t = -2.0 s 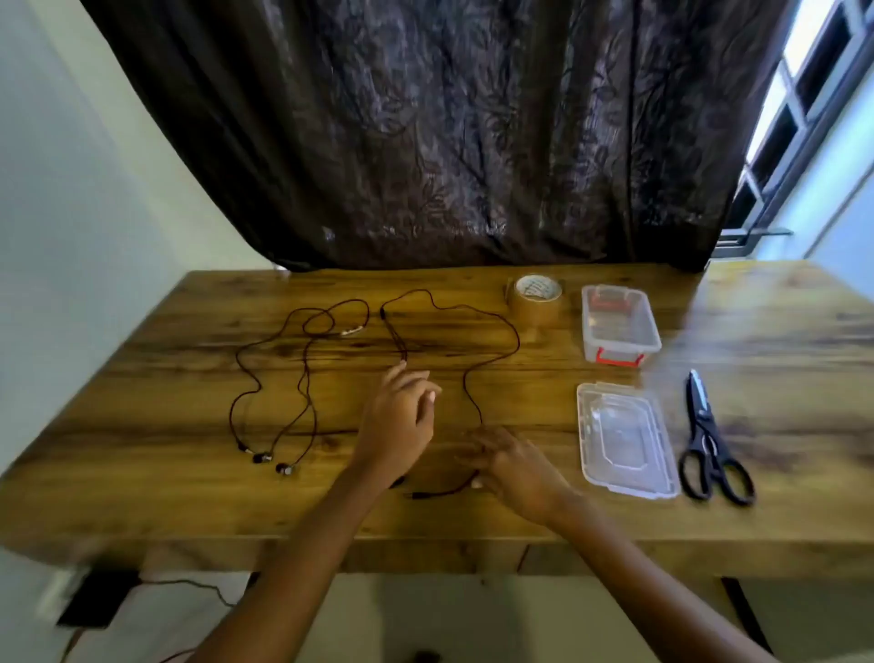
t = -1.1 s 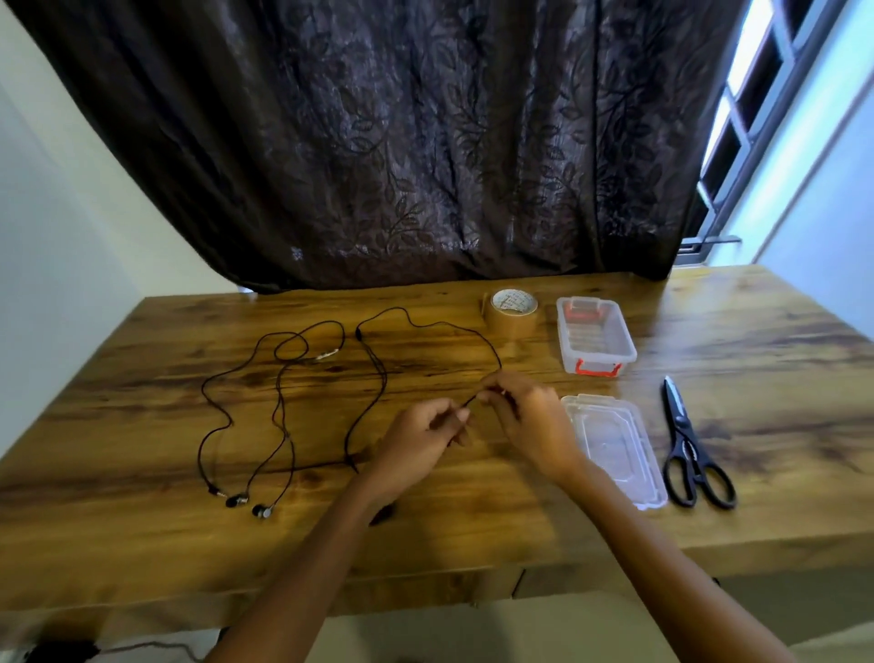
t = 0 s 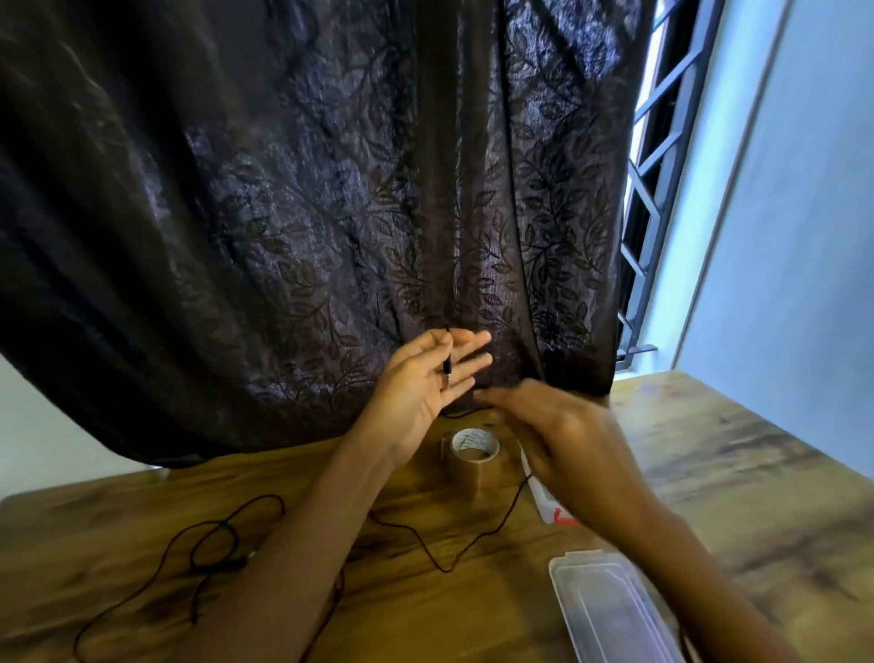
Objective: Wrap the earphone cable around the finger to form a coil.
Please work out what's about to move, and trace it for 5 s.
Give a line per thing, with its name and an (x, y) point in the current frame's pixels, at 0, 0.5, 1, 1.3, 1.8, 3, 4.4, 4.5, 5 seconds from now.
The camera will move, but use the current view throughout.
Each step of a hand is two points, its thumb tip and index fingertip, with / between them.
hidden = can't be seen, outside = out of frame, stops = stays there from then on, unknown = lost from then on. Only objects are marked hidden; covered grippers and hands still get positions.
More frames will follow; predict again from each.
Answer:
black earphones: (457, 554) (481, 483) (526, 470) (517, 342) (517, 297) (521, 289) (508, 259) (498, 252) (474, 277)
left hand: (451, 338)/(473, 343) (505, 326)/(536, 347) (490, 220)/(524, 233) (490, 210)/(527, 214) (525, 240)/(561, 240) (518, 218)/(553, 226) (530, 195)/(581, 204) (517, 184)/(566, 184) (474, 223)/(508, 209)
right hand: (500, 413)/(477, 396) (515, 295)/(527, 286) (531, 332)/(510, 334) (536, 379)/(508, 362) (551, 256)/(534, 252) (544, 350)/(521, 325) (560, 299)/(537, 300) (550, 327)/(526, 329) (537, 357)/(533, 355)

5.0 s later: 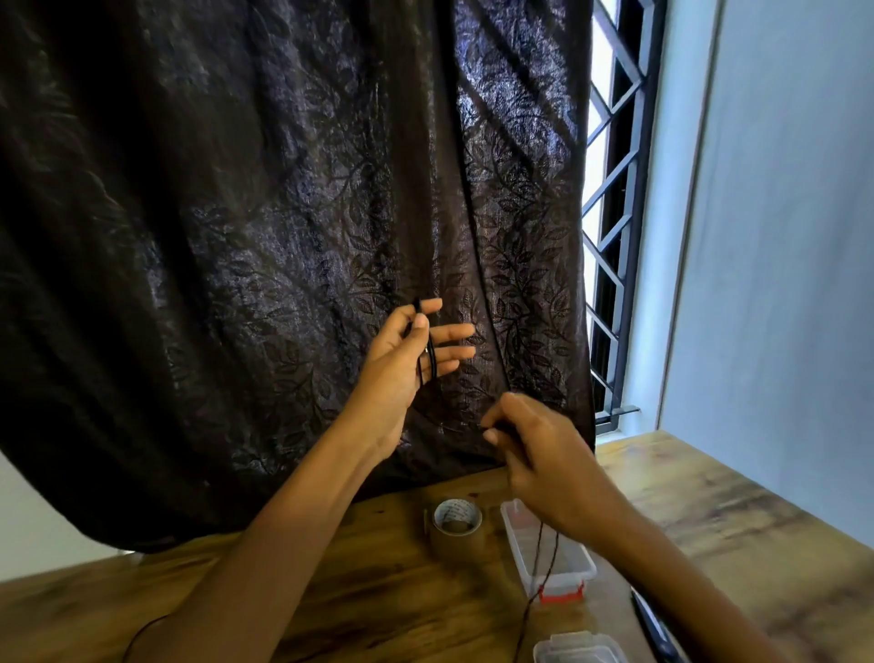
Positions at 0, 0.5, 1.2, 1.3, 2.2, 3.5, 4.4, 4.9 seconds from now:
black earphones: (430, 358) (457, 384) (414, 361) (414, 362) (447, 410) (414, 392) (454, 447) (453, 531)
left hand: (424, 315)/(451, 303) (469, 346)/(506, 354) (417, 316)/(458, 313) (414, 318)/(453, 306) (452, 372)/(488, 376) (413, 348)/(435, 325) (457, 406)/(485, 437) (448, 478)/(466, 502)
right hand: (487, 431)/(483, 429) (469, 329)/(474, 322) (465, 403)/(450, 400) (460, 428)/(443, 422) (453, 361)/(449, 353) (456, 479)/(452, 464) (464, 400)/(444, 386) (461, 498)/(450, 458)

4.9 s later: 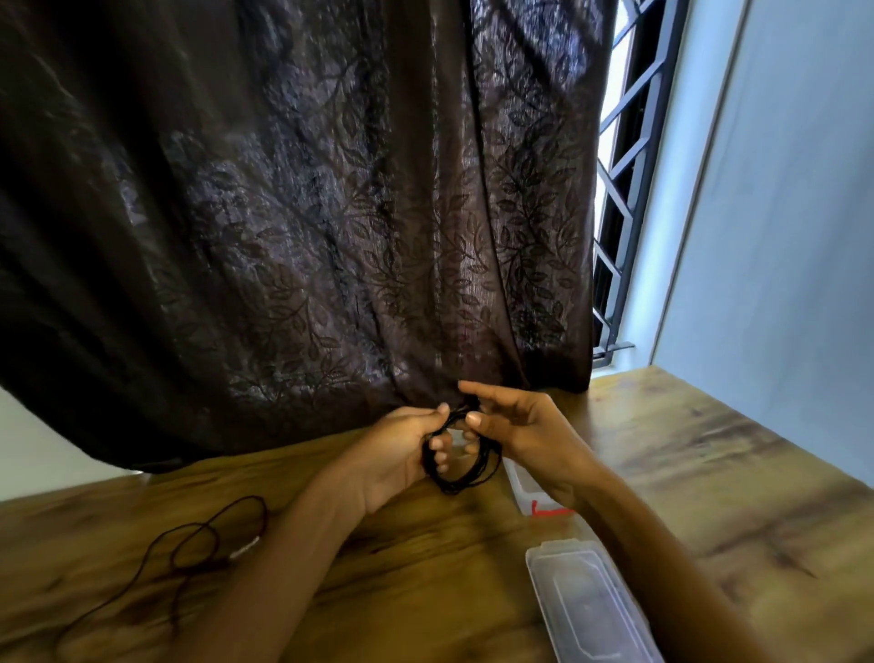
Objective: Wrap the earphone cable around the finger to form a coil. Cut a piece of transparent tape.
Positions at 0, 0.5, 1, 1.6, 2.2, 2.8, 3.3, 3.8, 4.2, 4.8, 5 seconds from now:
black earphones: (460, 451) (449, 602) (445, 621) stops
brown tape roll: (460, 446) (460, 446) (460, 446) (460, 446) (460, 446) (452, 455) (448, 446) (480, 466) (491, 474) (506, 498) (513, 525)
left hand: (454, 403)/(472, 425) (438, 561)/(442, 572) (436, 583)/(434, 574) (436, 567)/(433, 564) (423, 513)/(430, 516) (411, 490)/(420, 493) (432, 446)/(436, 449) (478, 468)/(480, 444) (496, 485)/(488, 450) (503, 531)/(509, 492) (509, 524)/(492, 459)
right hand: (468, 421)/(456, 384) (447, 571)/(445, 566) (454, 586)/(456, 566) (468, 564)/(463, 576) (460, 494)/(455, 492) (459, 473)/(458, 458) (470, 470)/(464, 454) (492, 457)/(496, 426) (511, 457)/(505, 453) (538, 457)/(533, 460) (525, 464)/(523, 469)

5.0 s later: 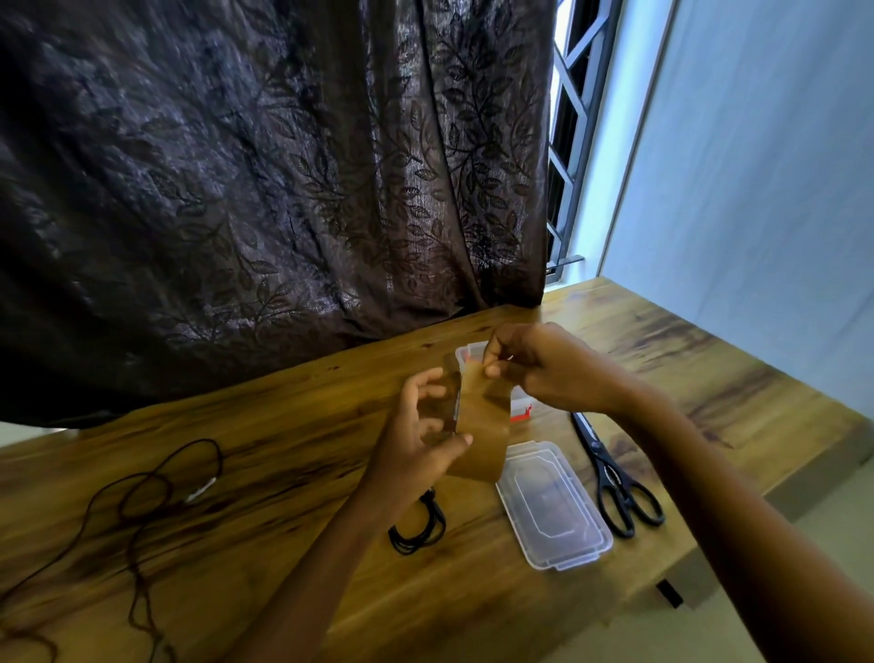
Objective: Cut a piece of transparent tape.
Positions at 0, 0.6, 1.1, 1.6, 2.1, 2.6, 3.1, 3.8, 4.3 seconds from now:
brown tape roll: (478, 431) (467, 454) (478, 468) (485, 472) (481, 470) (464, 435) (422, 396) (430, 413) (434, 413)
black scissors: (608, 474) (608, 474) (608, 474) (604, 465) (614, 467) (589, 380) (561, 393) (537, 386) (534, 378)
left hand: (473, 430)/(454, 370) (471, 372)/(482, 387) (470, 385)/(479, 399) (468, 385)/(480, 399) (466, 379)/(477, 390) (448, 345)/(461, 350) (407, 304)/(426, 306) (422, 321)/(442, 319) (427, 320)/(445, 324)
right hand: (487, 372)/(486, 376) (486, 380)/(480, 384) (523, 360)/(511, 380) (614, 492)/(630, 496) (614, 472)/(618, 484) (578, 425)/(584, 391) (601, 469)/(586, 412) (571, 456)/(551, 384) (553, 439)/(548, 372)

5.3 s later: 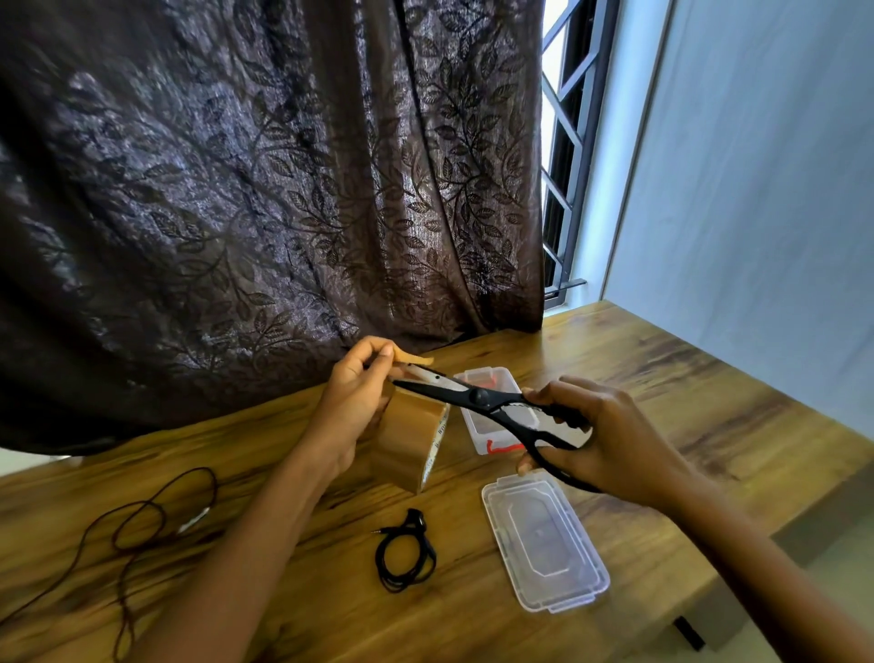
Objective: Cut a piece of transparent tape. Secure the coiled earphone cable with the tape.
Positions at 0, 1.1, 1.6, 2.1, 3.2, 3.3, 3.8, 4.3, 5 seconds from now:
brown tape roll: (410, 442) (427, 468) (436, 484) (445, 494) (423, 462) (432, 463) stops
black scissors: (498, 410) (597, 485) (601, 499) (610, 515) stops
small piece of brown tape: (411, 357) (406, 392) (417, 401) (427, 412) (373, 443) (377, 443) (397, 456) (442, 495) (452, 512)
left hand: (390, 344)/(407, 357) (385, 382)/(404, 389) (397, 392)/(416, 403) (405, 402)/(427, 413) (348, 439)/(371, 441) (352, 438)/(374, 439) (378, 443)/(397, 445) (387, 495)/(391, 493) (392, 547)/(396, 528)
right hand: (522, 451)/(515, 398) (600, 508)/(606, 503) (614, 528)/(628, 534) (480, 496)/(475, 492) (400, 454)/(395, 434) (394, 456)/(392, 435) (414, 457)/(419, 436) (463, 496)/(465, 497) (464, 523)/(449, 528)

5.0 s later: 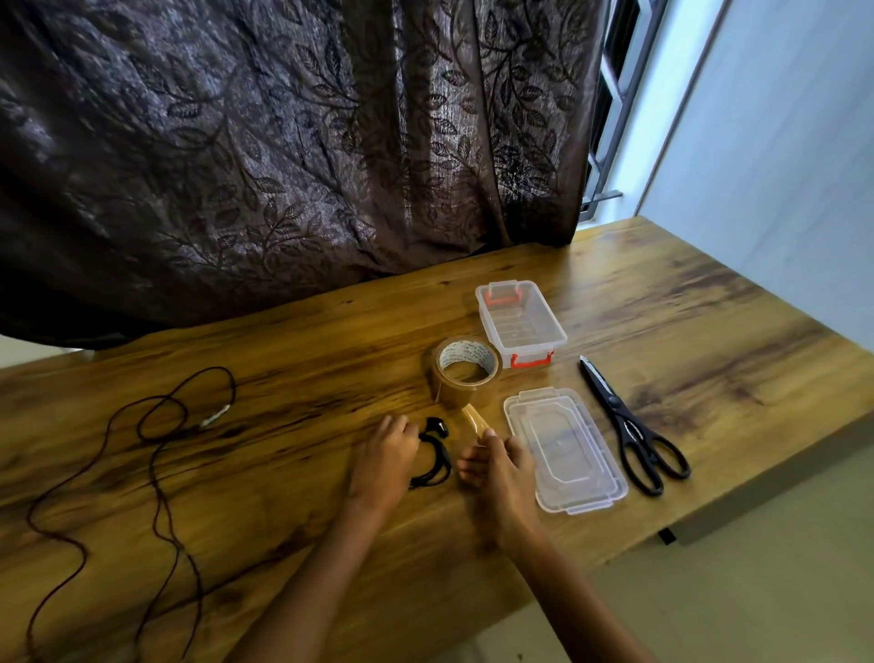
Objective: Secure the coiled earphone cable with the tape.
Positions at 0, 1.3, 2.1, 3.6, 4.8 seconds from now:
black earphones: (429, 455) (425, 441) (453, 380) (480, 381) (509, 375)
small piece of brown tape: (477, 421) (467, 372) (516, 314) (494, 338) (509, 329)
left hand: (413, 450)/(417, 433) (431, 416)/(431, 411) (458, 338)/(461, 342) (479, 324)/(491, 327) (492, 331)/(504, 343)
right hand: (489, 432)/(473, 436) (477, 377)/(430, 440) (534, 334)/(535, 327) (515, 355)/(499, 317) (505, 349)/(538, 316)

